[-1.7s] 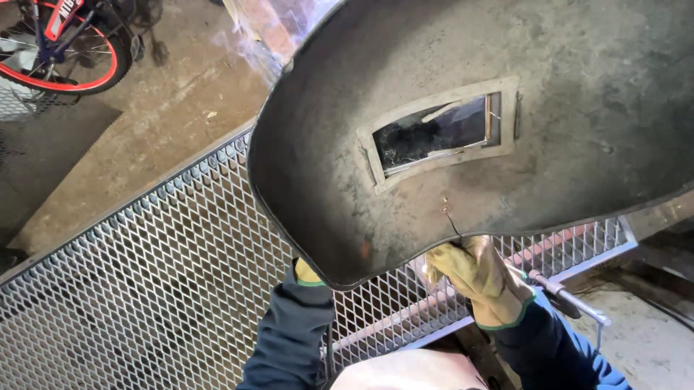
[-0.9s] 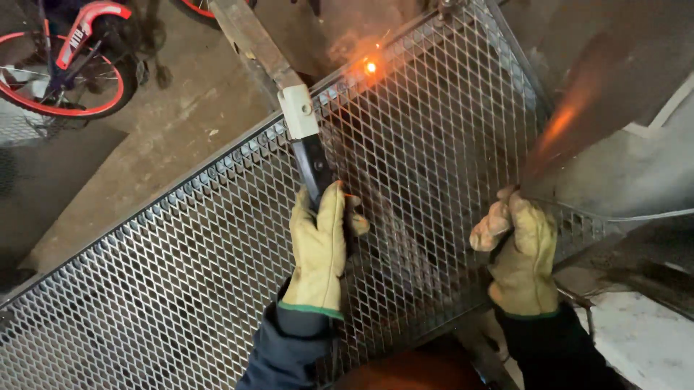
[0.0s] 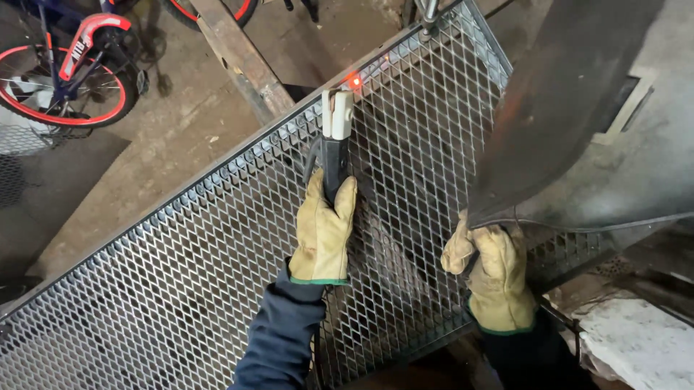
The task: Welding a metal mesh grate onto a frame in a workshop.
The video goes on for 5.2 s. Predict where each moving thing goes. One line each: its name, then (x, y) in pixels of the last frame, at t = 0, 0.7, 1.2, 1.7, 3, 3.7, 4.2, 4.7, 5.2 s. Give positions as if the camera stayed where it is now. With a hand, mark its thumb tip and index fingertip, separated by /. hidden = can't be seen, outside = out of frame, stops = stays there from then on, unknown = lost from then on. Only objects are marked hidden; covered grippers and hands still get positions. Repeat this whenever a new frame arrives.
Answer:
dark gray handheld welding shield: (602, 114) (504, 134) (466, 148) (469, 149) (569, 123) outside outside outside outside
black and white electrode holder with welding rod: (336, 157) hidden hidden hidden (307, 135) (257, 134) (239, 110) outside (387, 108)
left hand: (320, 201)/(331, 175) (338, 182)/(346, 167) (340, 179)/(350, 165) (299, 210)/(311, 198) (336, 161)/(330, 154) (255, 146)/(290, 135) (240, 138)/(298, 109) (317, 48)/(319, 54) (386, 142)/(377, 127)
right hand: (474, 225)/(463, 237) (455, 278)/(444, 284) (428, 268)/(423, 271) (431, 269)/(428, 267) (481, 266)/(478, 253) (627, 237)/(601, 225) (625, 236)/(597, 223) (590, 244)/(558, 254) (526, 263)/(539, 254)

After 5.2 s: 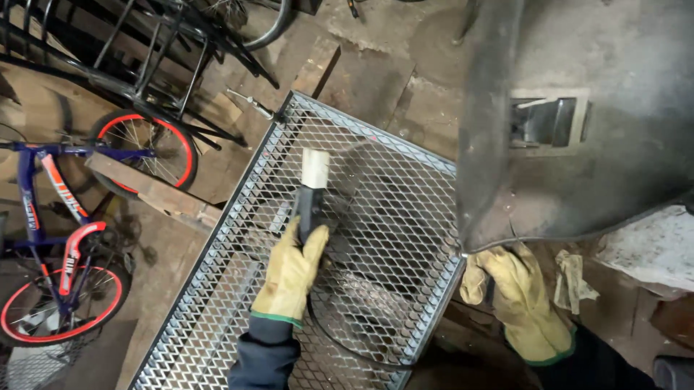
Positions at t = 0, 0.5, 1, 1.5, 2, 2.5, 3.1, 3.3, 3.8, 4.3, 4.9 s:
dark gray handheld welding shield: (569, 117) (585, 151) (583, 163) (457, 208) (460, 209) (451, 222) (521, 166) (566, 139) (554, 135) (541, 135) (432, 179)
black and white electrode holder with welding rod: (310, 206) (340, 204) (348, 205) hidden hidden hidden (329, 203) (311, 198) (324, 191) (328, 185) hidden
left hand: (323, 232)/(313, 222) (347, 229)/(330, 210) (354, 230)/(335, 209) (340, 226)/(341, 213) (334, 243)/(331, 230) (339, 230)/(330, 216) (343, 227)/(326, 212) (327, 220)/(322, 212) (337, 217)/(317, 205) (320, 209)/(327, 197) (339, 212)/(324, 198)
right hand: (482, 268)/(484, 256) (529, 290)/(488, 325) (521, 280)/(488, 311) (446, 323)/(441, 326) (452, 322)/(448, 321) (446, 328)/(439, 328) (458, 317)/(469, 313) (471, 290)/(490, 275) (481, 272)/(475, 286) (462, 285)/(466, 262) (448, 312)/(434, 296)

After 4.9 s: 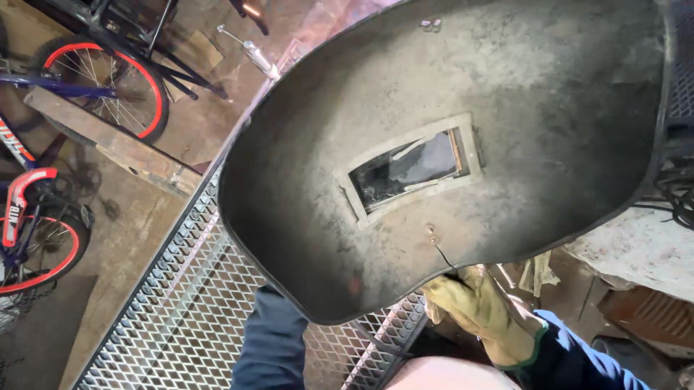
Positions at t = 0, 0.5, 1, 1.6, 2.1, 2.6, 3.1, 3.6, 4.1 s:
dark gray handheld welding shield: (434, 157) (433, 157) (432, 157) (566, 82) (542, 79) (546, 102) (541, 108) (412, 142) (413, 148)
black and white electrode holder with welding rod: hidden hidden hidden (196, 116) (279, 145) (288, 137) (299, 138) hidden hidden
left hand: (338, 186)/(321, 169) (328, 204)/(317, 193) (330, 188)/(319, 177) (235, 155)/(234, 148) (295, 177)/(275, 162) (306, 175)/(288, 158) (276, 173)/(291, 156) (280, 181)/(293, 166) (292, 196)/(300, 184)
right hand: (437, 293)/(426, 277) (438, 288)/(426, 272) (444, 290)/(429, 276) (468, 247)/(461, 244) (451, 227)/(445, 241) (458, 234)/(430, 242) (454, 218)/(448, 246) (440, 257)/(414, 264) (412, 276)/(406, 268)

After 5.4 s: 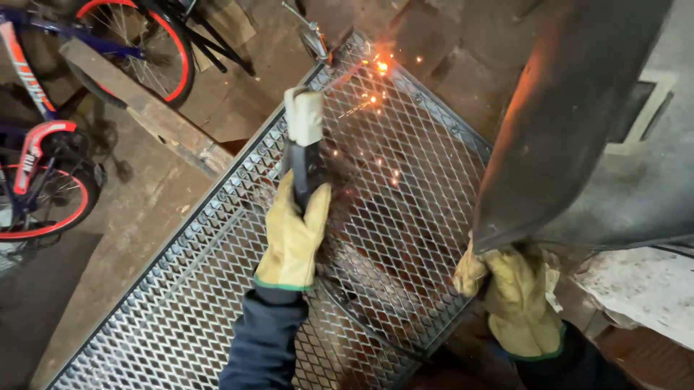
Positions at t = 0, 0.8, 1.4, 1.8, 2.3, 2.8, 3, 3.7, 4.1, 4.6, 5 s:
dark gray handheld welding shield: (602, 125) (538, 101) (539, 107) (424, 154) (413, 172) (406, 171) (404, 175) (531, 119) (567, 115) (567, 119) (557, 124)
black and white electrode holder with welding rod: (307, 160) (294, 149) (299, 145) hidden hidden hidden hidden (298, 151) (247, 83) (306, 125) (312, 122)
left hand: (330, 189)/(303, 167) (320, 178)/(290, 166) (324, 173)/(293, 164) (326, 177)/(296, 167) (329, 189)/(304, 179) (326, 224)/(306, 213) (324, 189)/(299, 177) (319, 180)/(296, 166) (293, 149)/(253, 119) (321, 162)/(290, 138) (301, 152)/(307, 141)
right hand: (551, 311)/(492, 327) (449, 250)/(456, 235) (455, 305)/(463, 282) (431, 293)/(433, 274) (417, 294)/(410, 288) (408, 292)/(406, 294) (416, 291)/(411, 287) (442, 259)/(431, 260) (462, 229)/(446, 251) (442, 247)/(424, 262) (442, 252)/(438, 271)

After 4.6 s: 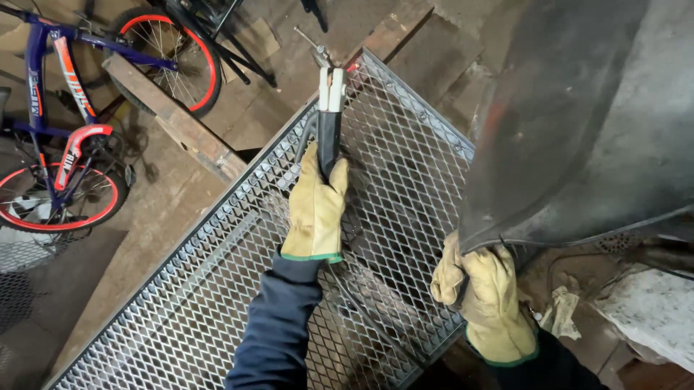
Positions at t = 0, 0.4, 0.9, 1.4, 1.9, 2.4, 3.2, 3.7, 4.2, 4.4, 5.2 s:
dark gray handheld welding shield: (596, 125) (587, 128) (580, 136) (399, 189) (402, 197) (398, 202) (406, 204) (410, 201) (558, 159) (588, 149) (523, 164)
black and white electrode holder with welding rod: (330, 128) (334, 126) (338, 126) hidden hidden hidden hidden hidden (311, 161) (287, 173) (280, 181)
left hand: (343, 164)/(313, 140) (323, 155)/(328, 144) (352, 160)/(320, 142) (346, 175)/(322, 150) (332, 223)/(312, 202) (315, 260)/(294, 238) (304, 257)/(284, 236) (345, 186)/(320, 162) (329, 190)/(299, 164) (317, 198)/(293, 182) (303, 205)/(285, 192)
right hand: (464, 251)/(445, 266) (465, 255)/(460, 274) (464, 245)/(460, 259) (423, 309)/(407, 293) (413, 306)/(407, 299) (405, 306)/(402, 300) (409, 323)/(408, 306) (414, 318)/(412, 308) (434, 290)/(430, 296) (446, 270)/(440, 284) (428, 259)/(420, 265)

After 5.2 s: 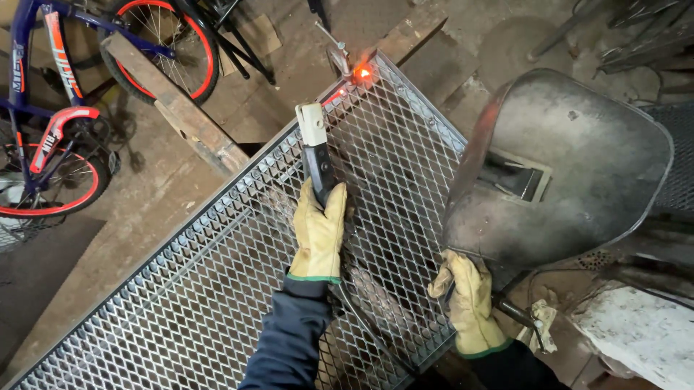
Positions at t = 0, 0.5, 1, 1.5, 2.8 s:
dark gray handheld welding shield: (553, 171) (553, 171) (547, 170) (545, 169) (582, 157)
black and white electrode holder with welding rod: (319, 163) (320, 161) (318, 162) (320, 161) (356, 111)
left hand: (340, 188)/(321, 174) (342, 187)/(321, 172) (342, 188)/(317, 172) (343, 187)/(319, 172) (372, 143)/(347, 128)
right hand: (452, 252)/(442, 256) (454, 254)/(445, 255) (450, 250)/(445, 254) (450, 251)/(445, 255) (463, 278)/(463, 269)

